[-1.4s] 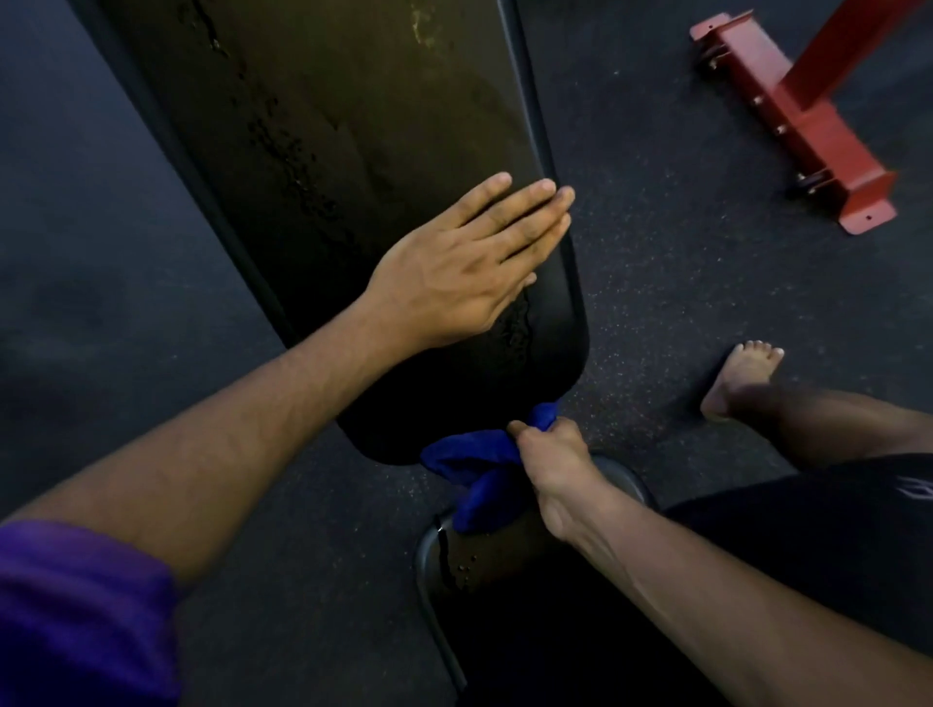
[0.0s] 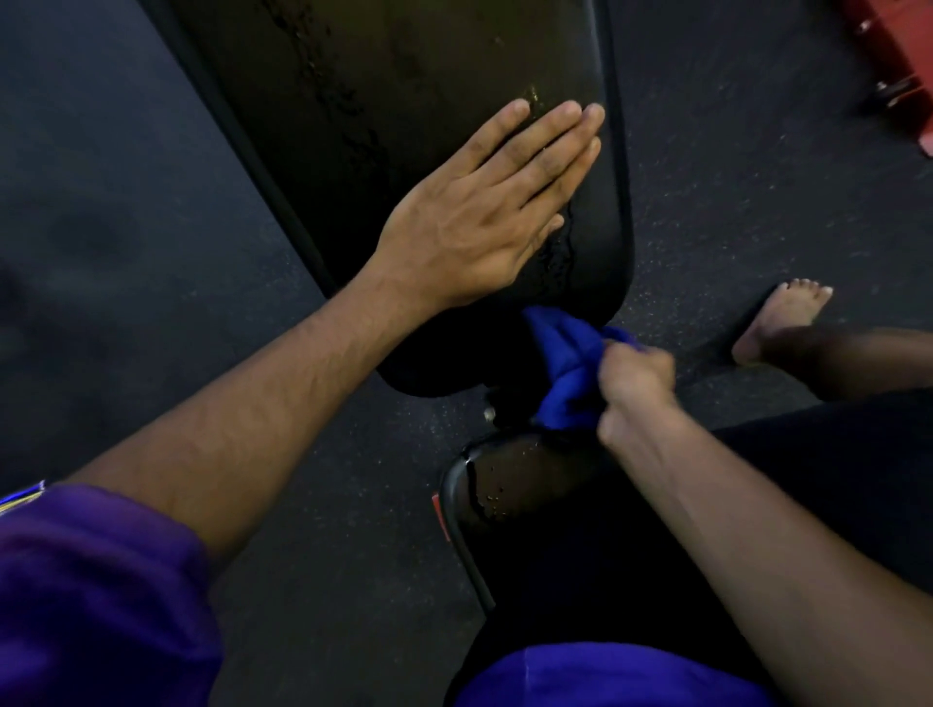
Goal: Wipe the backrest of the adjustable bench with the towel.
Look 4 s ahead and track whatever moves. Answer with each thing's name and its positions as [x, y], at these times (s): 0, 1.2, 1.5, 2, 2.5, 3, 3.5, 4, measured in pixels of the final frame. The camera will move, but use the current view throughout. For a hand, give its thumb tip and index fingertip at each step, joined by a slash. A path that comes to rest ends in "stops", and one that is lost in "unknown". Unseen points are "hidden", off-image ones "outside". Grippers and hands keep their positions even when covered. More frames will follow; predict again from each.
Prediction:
left hand: [556, 204]/[590, 121] outside outside outside outside outside outside outside

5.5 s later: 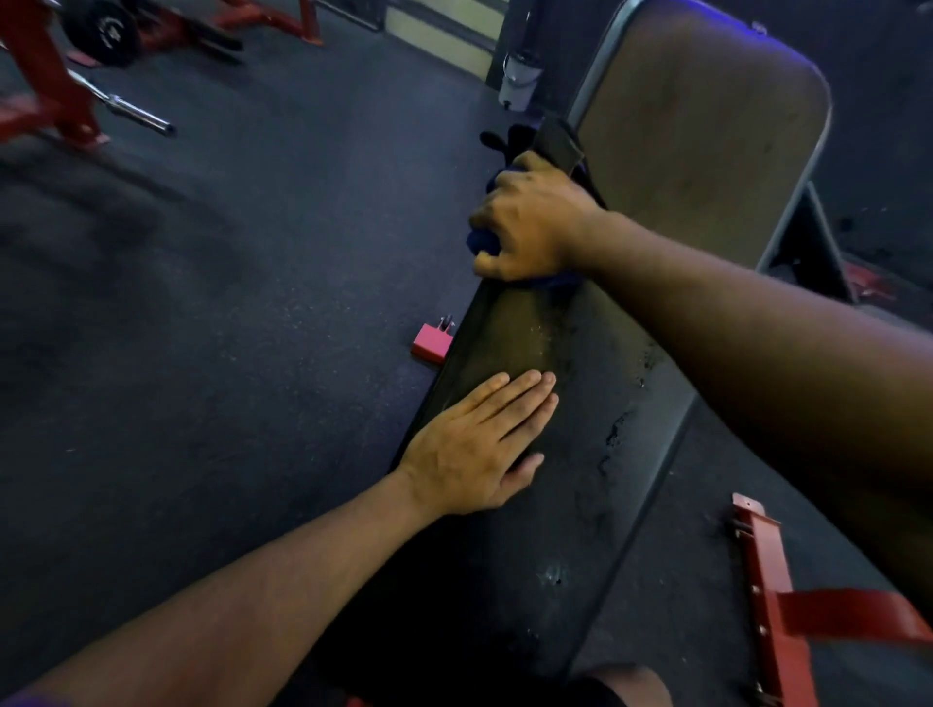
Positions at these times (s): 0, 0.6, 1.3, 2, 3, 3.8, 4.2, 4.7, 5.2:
blue and black towel: [534, 207] [502, 267] [467, 340] [467, 352] [450, 416] [423, 447] [431, 431] [360, 550] [379, 511]
left hand: [528, 453]/[537, 393] [481, 564]/[481, 488] [480, 562]/[481, 489] [395, 511]/[431, 489] [511, 331]/[559, 300] [507, 354]/[552, 322] [509, 357]/[552, 323] [492, 439]/[537, 406] [489, 438]/[535, 403]
right hand: [472, 252]/[500, 235] [422, 332]/[464, 314] [402, 408]/[443, 384] [402, 416]/[422, 394] [372, 461]/[407, 442] [326, 531]/[364, 511] [339, 496]/[375, 481] [280, 626]/[306, 604] [310, 589]/[329, 559]

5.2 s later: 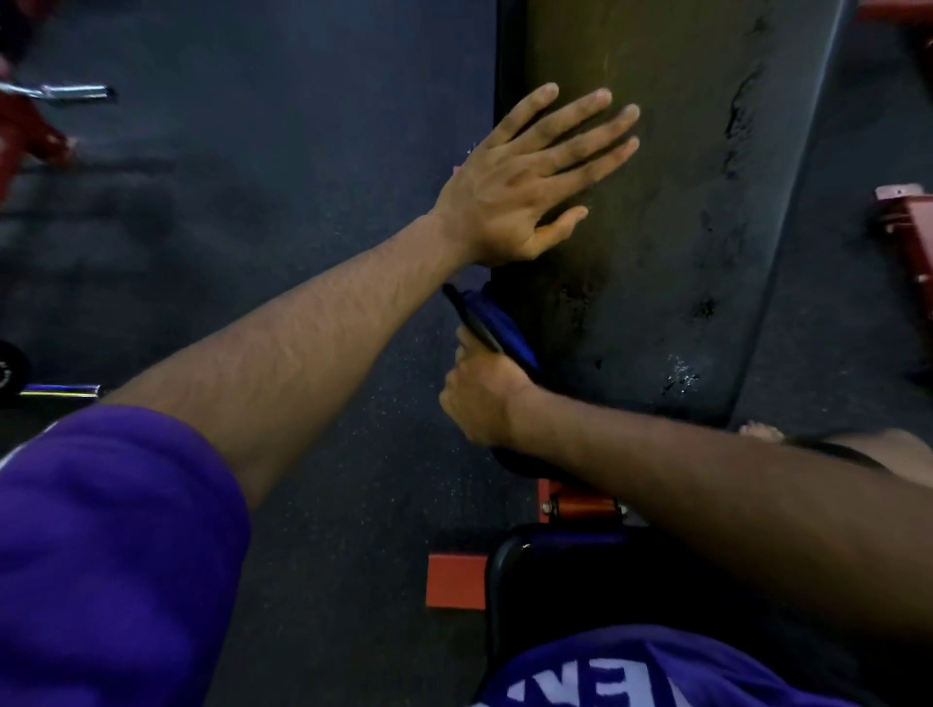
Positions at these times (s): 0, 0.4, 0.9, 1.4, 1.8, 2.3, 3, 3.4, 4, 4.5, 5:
blue and black towel: [496, 332] [496, 371] [532, 335] outside outside outside outside outside outside outside outside
left hand: [577, 202]/[618, 132] [576, 198]/[617, 129] [584, 182]/[630, 109] outside outside outside outside outside outside outside outside
right hand: [467, 413]/[471, 388] [479, 444]/[469, 422] [455, 405]/[478, 370] outside outside outside outside outside outside outside outside

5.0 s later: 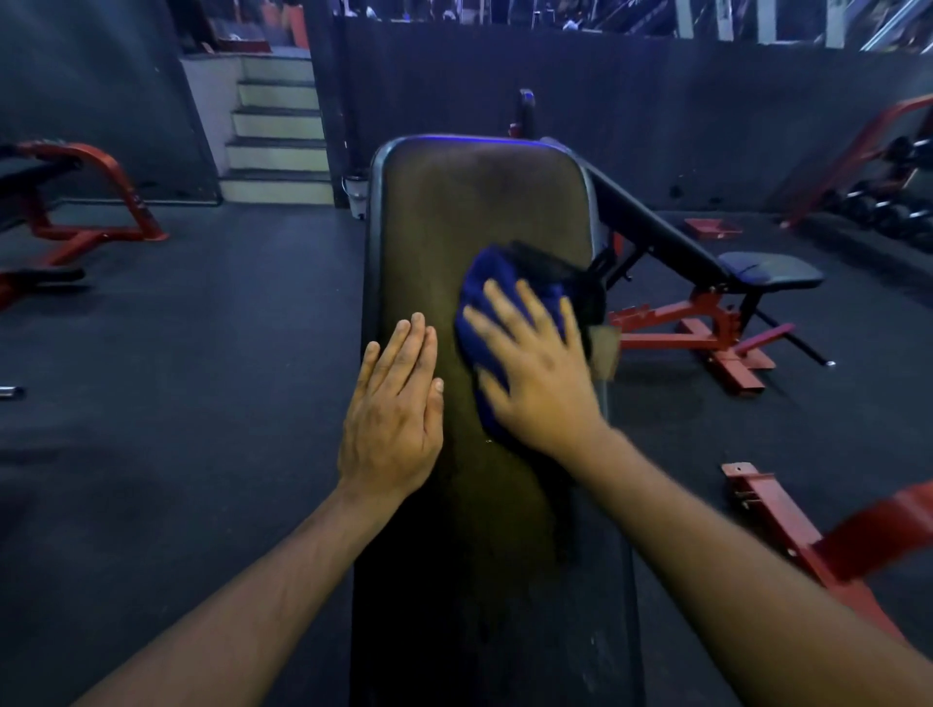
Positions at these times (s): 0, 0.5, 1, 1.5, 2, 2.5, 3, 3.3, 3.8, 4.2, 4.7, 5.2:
blue and black towel: [525, 335] [557, 310] [513, 371] [435, 361] [434, 350] [459, 361] [605, 446] [570, 430] [600, 377] [579, 529] [549, 567] [509, 538]
left hand: [430, 379]/[423, 329] [426, 380]/[422, 330] [424, 234]/[445, 185] [426, 228]/[451, 186] [425, 226]/[450, 183] [424, 229]/[443, 187] [442, 399]/[445, 345] [437, 397]/[442, 345] [449, 398]/[442, 345] [440, 399]/[438, 348] [444, 404]/[442, 349] [437, 376]/[460, 328]
right hand: [491, 377]/[483, 317] [519, 329]/[511, 276] [487, 390]/[475, 334] [386, 411]/[380, 349] [389, 406]/[378, 347] [413, 384]/[395, 334] [573, 431]/[568, 378] [524, 441]/[517, 385] [570, 369]/[566, 320] [549, 545]/[530, 484] [513, 594]/[490, 537] [445, 543]/[455, 470]

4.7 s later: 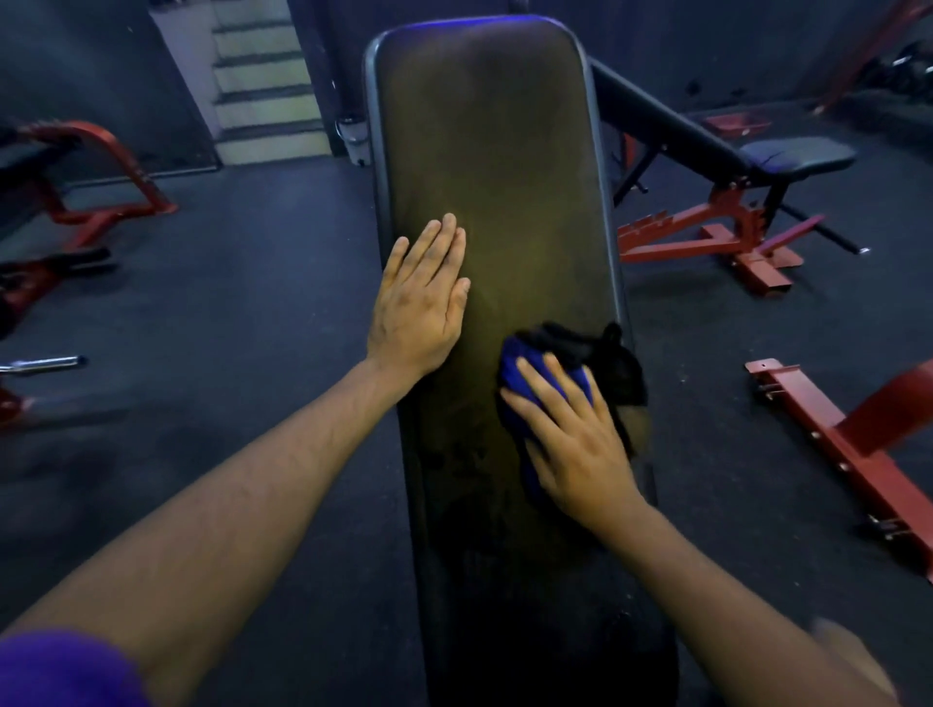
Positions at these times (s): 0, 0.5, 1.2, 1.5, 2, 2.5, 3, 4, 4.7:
blue and black towel: [566, 408] [528, 385] [464, 367] [509, 421] [474, 433] [626, 482] [637, 562] [638, 540] [496, 529]
left hand: [460, 279]/[452, 232] [451, 257]/[467, 211] [450, 229]/[474, 200] [452, 234]/[476, 199] [457, 235]/[480, 198] [532, 385]/[556, 341] [534, 385]/[557, 342] [524, 430]/[549, 384] [504, 404]/[531, 371]
right hand: [536, 434]/[512, 389] [473, 397]/[475, 335] [414, 404]/[401, 355] [474, 448]/[456, 395] [443, 469]/[416, 434] [583, 475]/[577, 426] [593, 576]/[586, 521] [611, 543]/[601, 494] [440, 567]/[421, 523]

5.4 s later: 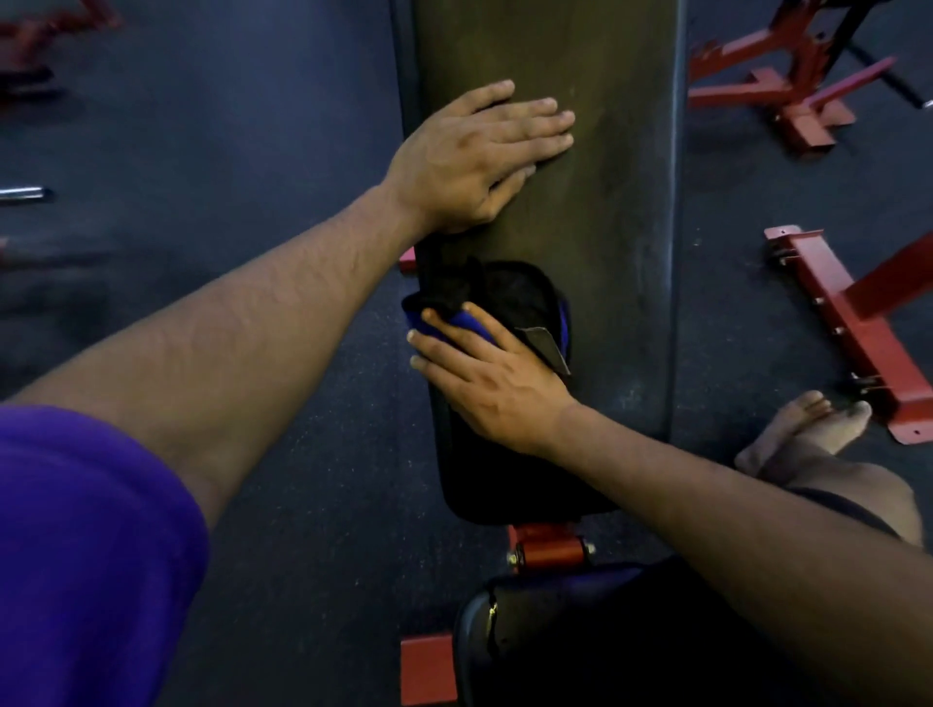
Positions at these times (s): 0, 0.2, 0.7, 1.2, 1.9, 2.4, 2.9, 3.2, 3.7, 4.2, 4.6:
blue and black towel: [488, 324] [555, 310] [626, 370] [665, 404] [475, 515] [577, 461] [507, 437] [492, 432] [486, 400] [589, 388] [620, 338]
left hand: [526, 158]/[561, 128] [532, 173]/[562, 137] [566, 297]/[591, 251] [570, 316]/[593, 269] [570, 321]/[596, 273] [570, 317]/[596, 269] [523, 234]/[555, 184] [517, 226]/[552, 182] [520, 226]/[554, 180] [553, 220]/[568, 173] [556, 223]/[562, 181]
right hand: [451, 388]/[420, 350] [510, 344]/[486, 304] [604, 384]/[592, 341] [614, 446]/[635, 372] [483, 490]/[516, 457] [562, 455]/[572, 420] [481, 463]/[450, 431] [463, 483]/[441, 437] [447, 464]/[431, 421] [540, 370]/[523, 342] [587, 340]/[565, 313]

